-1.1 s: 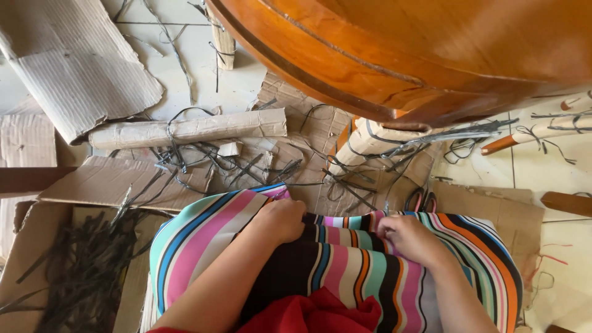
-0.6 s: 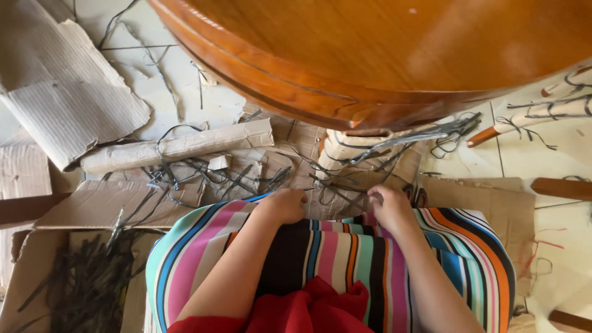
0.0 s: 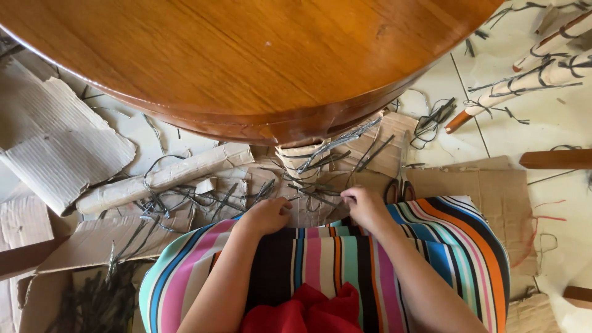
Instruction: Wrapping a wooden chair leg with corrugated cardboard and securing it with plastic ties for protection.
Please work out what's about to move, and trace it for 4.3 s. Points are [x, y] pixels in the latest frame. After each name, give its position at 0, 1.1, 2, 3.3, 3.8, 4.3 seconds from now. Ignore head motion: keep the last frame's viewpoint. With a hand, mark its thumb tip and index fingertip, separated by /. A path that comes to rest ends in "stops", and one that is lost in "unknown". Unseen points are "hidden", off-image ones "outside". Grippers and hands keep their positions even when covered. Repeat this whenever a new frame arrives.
round wooden table with cardboard-wrapped legs: [259, 56] [259, 56] [259, 56] outside outside outside
left hand: [286, 217]/[290, 210] [288, 211]/[289, 201] [302, 196]/[297, 182] [248, 174]/[240, 140] [208, 137]/[186, 110] [158, 114]/[150, 100]
right hand: [346, 201]/[340, 198] [369, 253]/[386, 244] [314, 196]/[329, 172] [251, 170]/[252, 165] [186, 140]/[206, 137] [162, 127]/[177, 117]

